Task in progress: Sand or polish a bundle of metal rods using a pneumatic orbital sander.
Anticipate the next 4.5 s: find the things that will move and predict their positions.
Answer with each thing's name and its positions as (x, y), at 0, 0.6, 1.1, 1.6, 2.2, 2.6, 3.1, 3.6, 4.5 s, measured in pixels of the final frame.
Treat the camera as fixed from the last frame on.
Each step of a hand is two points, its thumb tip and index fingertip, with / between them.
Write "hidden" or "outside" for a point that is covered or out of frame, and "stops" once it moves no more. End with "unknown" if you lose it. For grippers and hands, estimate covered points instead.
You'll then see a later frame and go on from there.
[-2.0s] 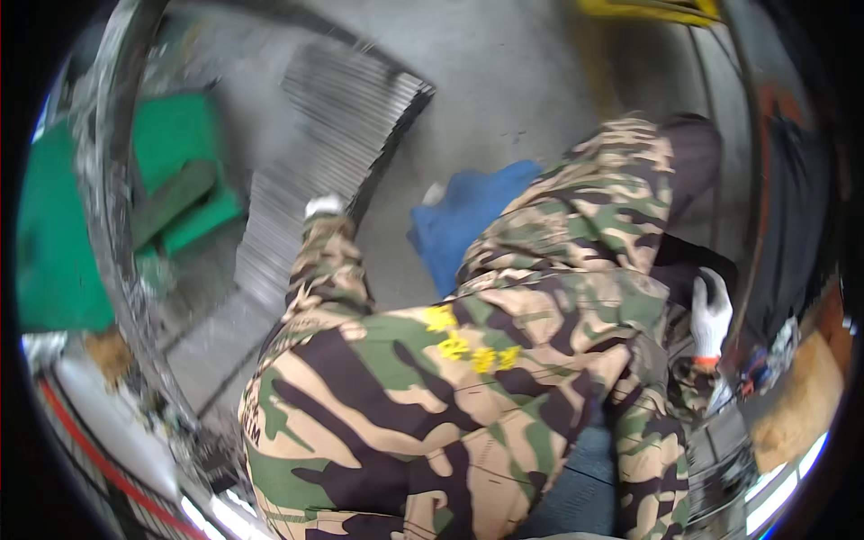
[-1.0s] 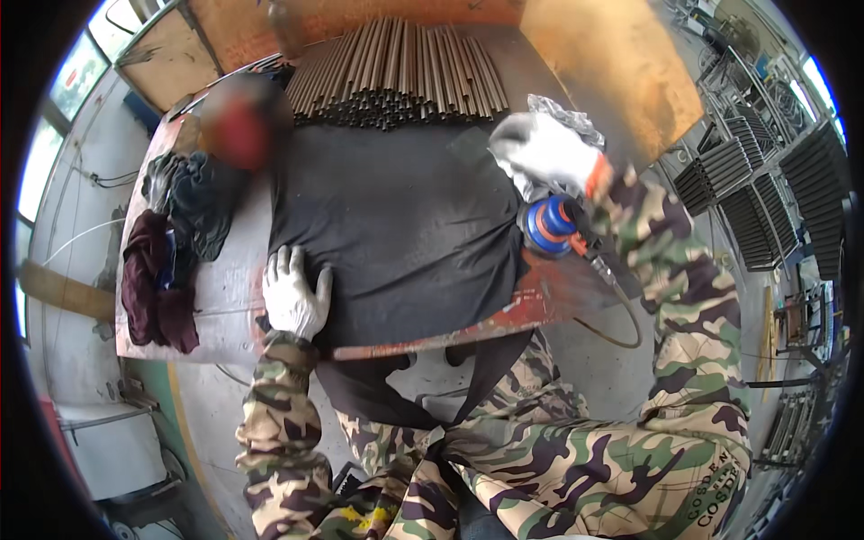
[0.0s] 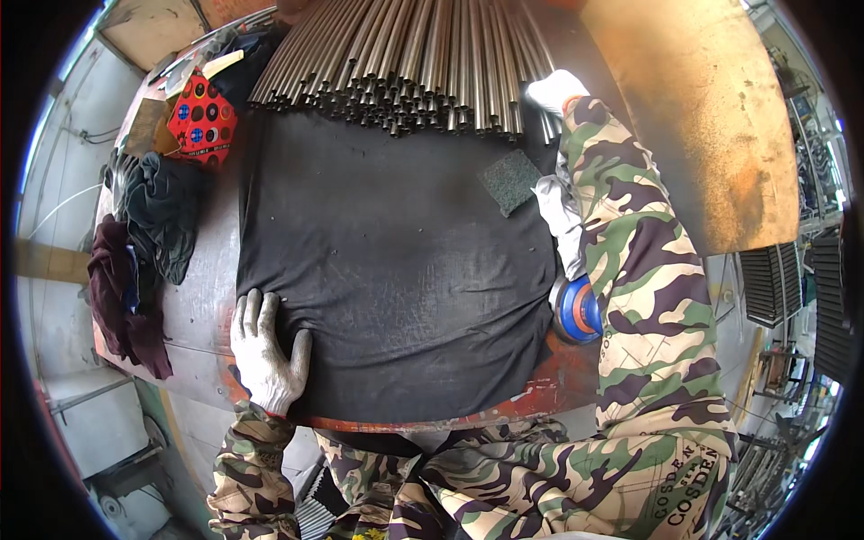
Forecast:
bundle of metal rods: (543, 81) (550, 77) (586, 86) (592, 105) (605, 107) (603, 95) (323, 209) (395, 281) (392, 275)
left hand: (294, 334)/(268, 296) (301, 333)/(272, 295) (312, 322)/(279, 288) (310, 323)/(278, 287) (304, 330)/(275, 293) (309, 326)/(276, 292) (393, 236)/(361, 222) (452, 356)/(419, 312) (432, 344)/(422, 312)
right hand: (532, 88)/(543, 99) (554, 107)/(549, 106) (581, 103)/(576, 111) (583, 131)/(578, 127) (599, 116)/(591, 124) (604, 131)/(595, 133) (398, 341)/(399, 286) (380, 311)/(375, 271) (383, 329)/(374, 300)

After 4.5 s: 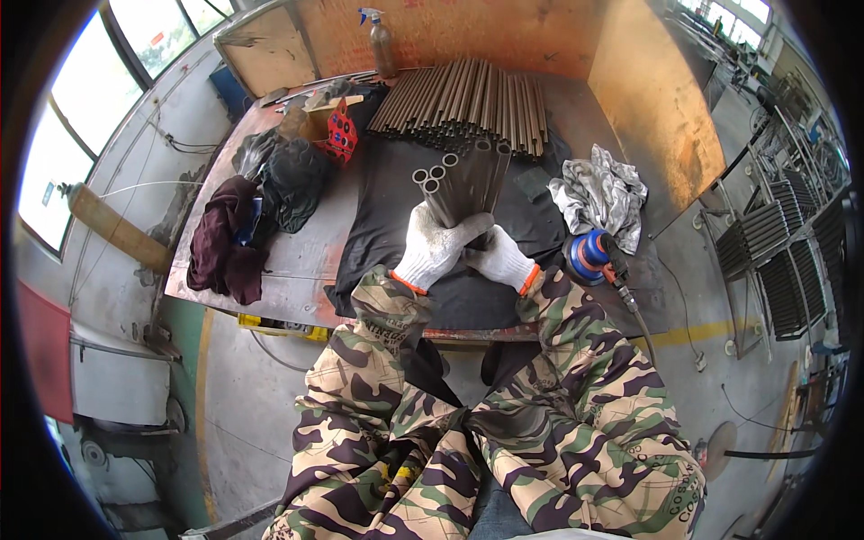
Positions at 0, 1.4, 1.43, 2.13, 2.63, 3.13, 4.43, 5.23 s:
bundle of metal rods: (463, 202) (433, 226) (435, 228) (420, 258) (433, 247) (451, 271) (454, 257) (445, 252)
left hand: (485, 220)/(480, 210) (467, 238)/(461, 218) (468, 241)/(463, 220) (374, 222)/(377, 218) (361, 229)/(360, 229) (408, 270)/(394, 235) (410, 265)/(392, 225) (401, 274)/(382, 225)
right hand: (451, 256)/(446, 241) (442, 265)/(444, 245) (445, 262)/(447, 240) (494, 287)/(489, 268) (510, 259)/(500, 244) (525, 266)/(513, 250) (498, 263)/(512, 221) (480, 258)/(496, 226)

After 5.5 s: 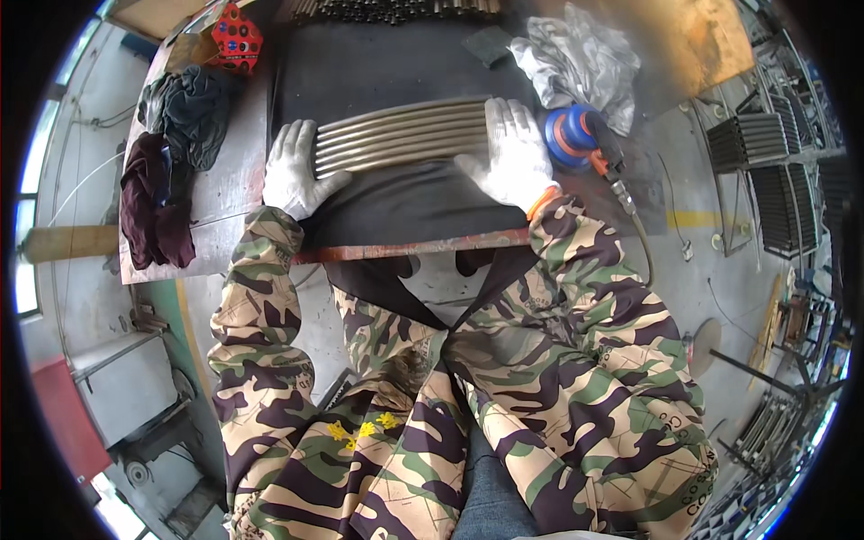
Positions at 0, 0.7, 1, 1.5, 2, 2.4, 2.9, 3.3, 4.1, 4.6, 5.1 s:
bundle of metal rods: (402, 135) (412, 123) (389, 134) (385, 135) (395, 127) (390, 138) (383, 140) (392, 145) stops
blue and orange pneumatic orbital sander: (575, 136) (576, 139) (582, 135) (484, 122) (481, 104) (482, 112) (468, 108) (468, 121) (457, 115) (469, 134) (466, 107)
left hand: (336, 173)/(308, 120) (344, 163)/(313, 111) (383, 144)/(352, 102) (392, 118)/(360, 93) (397, 105)/(365, 79) (398, 120)/(361, 88) (409, 112)/(376, 80) (397, 130)/(364, 95) (404, 124)/(371, 91) (406, 132)/(372, 98) (405, 132)/(371, 97)
right hand: (462, 154)/(497, 99) (566, 127)/(577, 92) (580, 127)/(594, 100) (488, 108)/(497, 81) (475, 91)/(479, 72) (479, 94)/(483, 76) (485, 92)/(491, 78) (470, 95)/(477, 83) (457, 93)/(464, 79) (464, 112)/(466, 91) (464, 87)/(472, 74)

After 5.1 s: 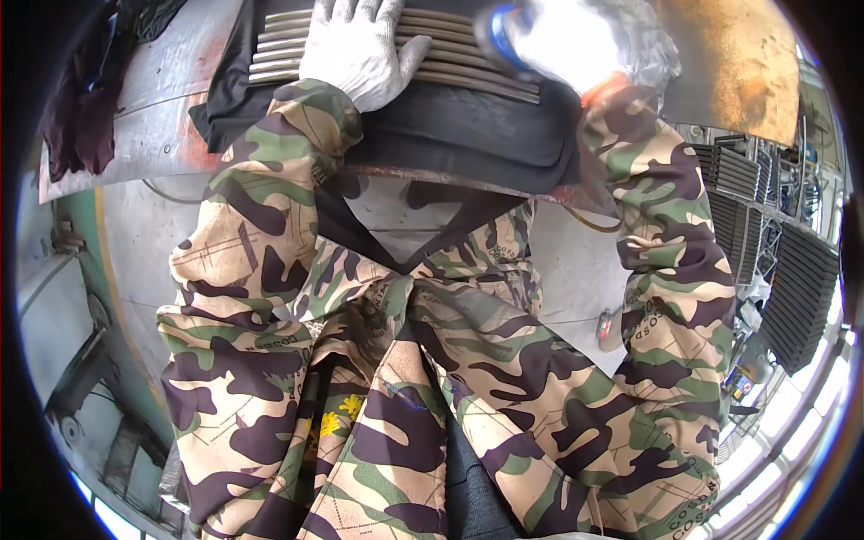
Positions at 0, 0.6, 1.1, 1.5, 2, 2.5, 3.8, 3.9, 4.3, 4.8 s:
bundle of metal rods: (398, 47) (402, 51) (387, 48) (404, 49) (381, 55) (397, 36) (407, 43) (383, 49) (402, 47) (403, 56)
blue and orange pneumatic orbital sander: (514, 36) (521, 49) (498, 67) (513, 50) (460, 67) (481, 36) (491, 29) (469, 46) (500, 32) (477, 60)
left hand: (421, 37)/outside (421, 43)/outside (409, 41)/outside (420, 43)/outside (402, 36)/outside (409, 6)/outside (384, 26)/outside (373, 28)/outside (395, 22)/outside (395, 44)/(381, 2)
right hand: (516, 16)/(530, 7) (524, 31)/(537, 20) (511, 47)/(525, 34) (516, 34)/(531, 22) (471, 43)/(478, 23) (482, 19)/(491, 3) (483, 8)/outside (469, 18)/outside (498, 18)/(504, 5) (481, 35)/(493, 23)

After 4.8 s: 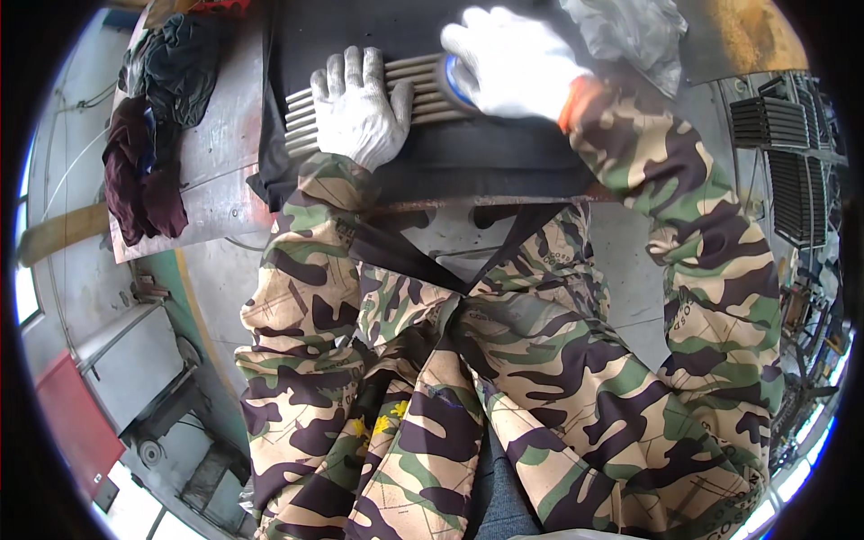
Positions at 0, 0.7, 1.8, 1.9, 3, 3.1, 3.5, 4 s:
blue and orange pneumatic orbital sander: (468, 78) (493, 60) (461, 65) (473, 69) (470, 51) (464, 71) (471, 67) (471, 51)
left hand: (399, 83)/(371, 51) (401, 81)/(375, 48) (396, 74)/(366, 47) (408, 69)/(372, 40) (412, 56)/(387, 31) (398, 61)/(373, 38) (408, 45)/(382, 23) (414, 63)/(388, 29)
right hand: (462, 54)/(469, 38) (487, 43)/(493, 25) (458, 47)/(453, 30) (471, 52)/(469, 34) (471, 40)/(473, 21) (460, 54)/(460, 34) (466, 49)/(467, 31) (466, 31)/(479, 17)

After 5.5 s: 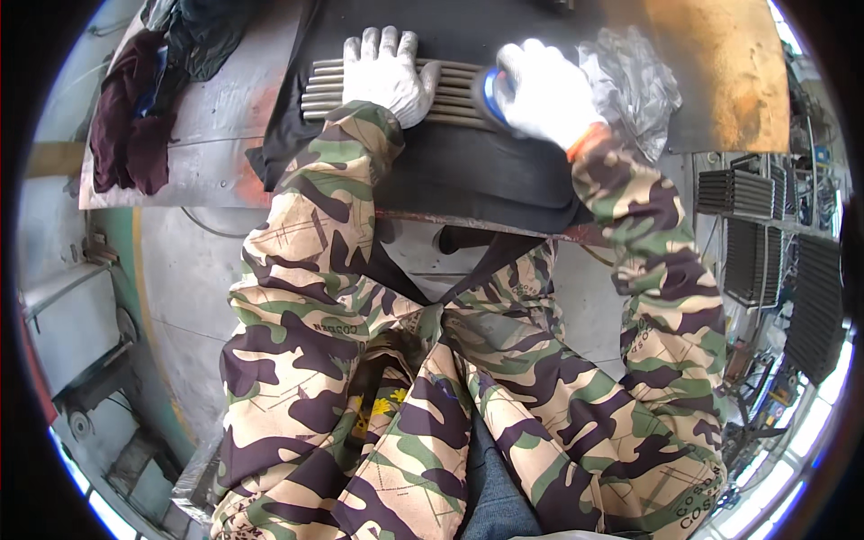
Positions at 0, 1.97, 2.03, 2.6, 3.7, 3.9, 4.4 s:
bundle of metal rods: (429, 90) (441, 79) (436, 82) (432, 87) (429, 104) (445, 108) (431, 111)
blue and orange pneumatic orbital sander: (504, 96) (514, 67) (515, 69) (524, 85) (495, 80) (517, 90) (507, 87)
left hand: (430, 62)/(410, 33) (441, 46)/(424, 18) (436, 49)/(421, 23) (431, 64)/(418, 34) (413, 86)/(410, 59) (420, 85)/(416, 59) (415, 100)/(409, 63)
right hand: (504, 74)/(509, 61) (517, 43)/(530, 34) (519, 52)/(529, 40) (536, 72)/(543, 61) (499, 62)/(501, 45) (514, 65)/(514, 49) (514, 69)/(517, 56)

